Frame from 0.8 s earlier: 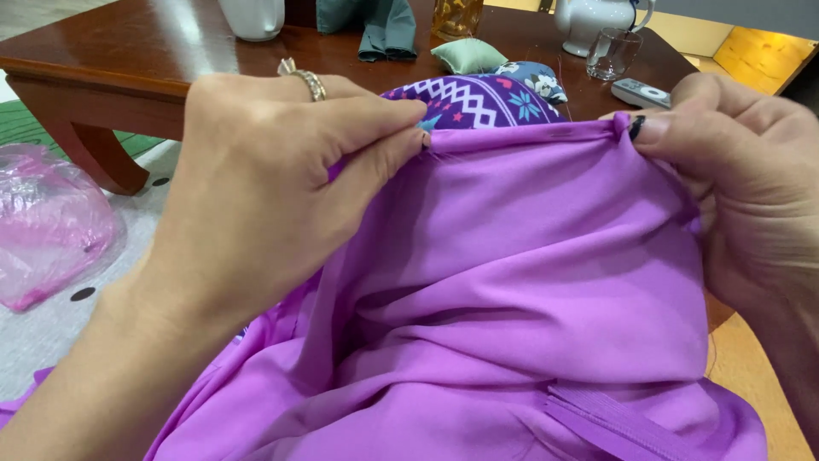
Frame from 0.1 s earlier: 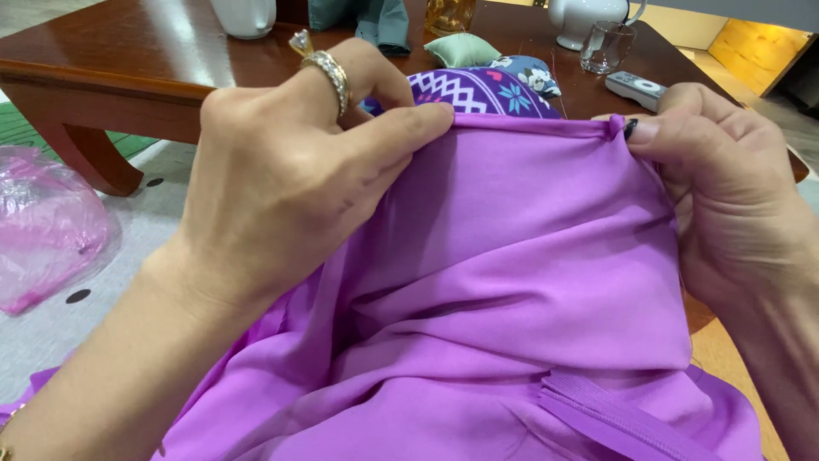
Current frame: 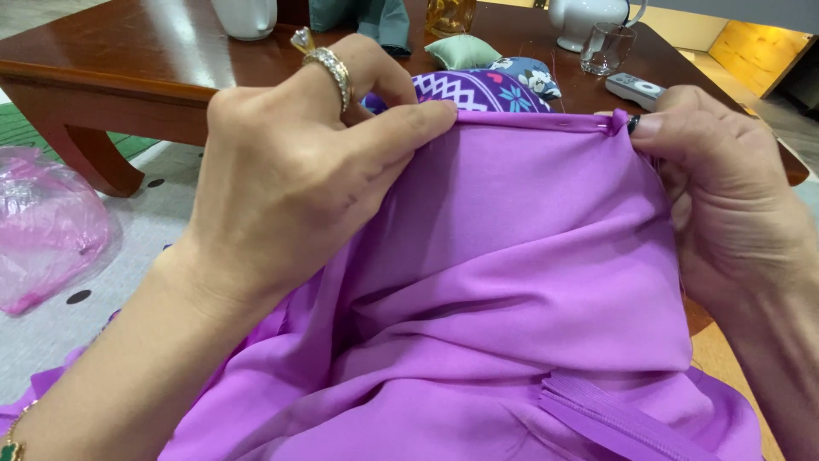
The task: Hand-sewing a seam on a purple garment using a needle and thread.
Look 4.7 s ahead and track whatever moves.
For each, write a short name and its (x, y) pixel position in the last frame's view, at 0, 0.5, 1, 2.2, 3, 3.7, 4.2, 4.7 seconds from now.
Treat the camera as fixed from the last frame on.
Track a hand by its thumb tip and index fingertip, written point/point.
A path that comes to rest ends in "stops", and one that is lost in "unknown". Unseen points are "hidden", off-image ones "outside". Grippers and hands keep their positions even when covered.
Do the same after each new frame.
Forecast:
purple garment: (493, 295) (492, 292) (528, 303) (530, 306) (524, 298) (494, 300) (484, 302) (487, 299)
left hand: (408, 95)/(442, 113) (483, 120)/(423, 133) (504, 121)/(460, 188) (535, 139)/(537, 185) (405, 156)/(438, 122) (427, 119)/(428, 109) (395, 100)/(456, 111) (496, 119)/(450, 125)
right hand: (638, 138)/(696, 162) (636, 125)/(677, 150) (615, 109)/(686, 122) (662, 108)/(736, 140) (668, 130)/(709, 145) (664, 112)/(711, 134) (623, 141)/(666, 166) (648, 122)/(655, 142)

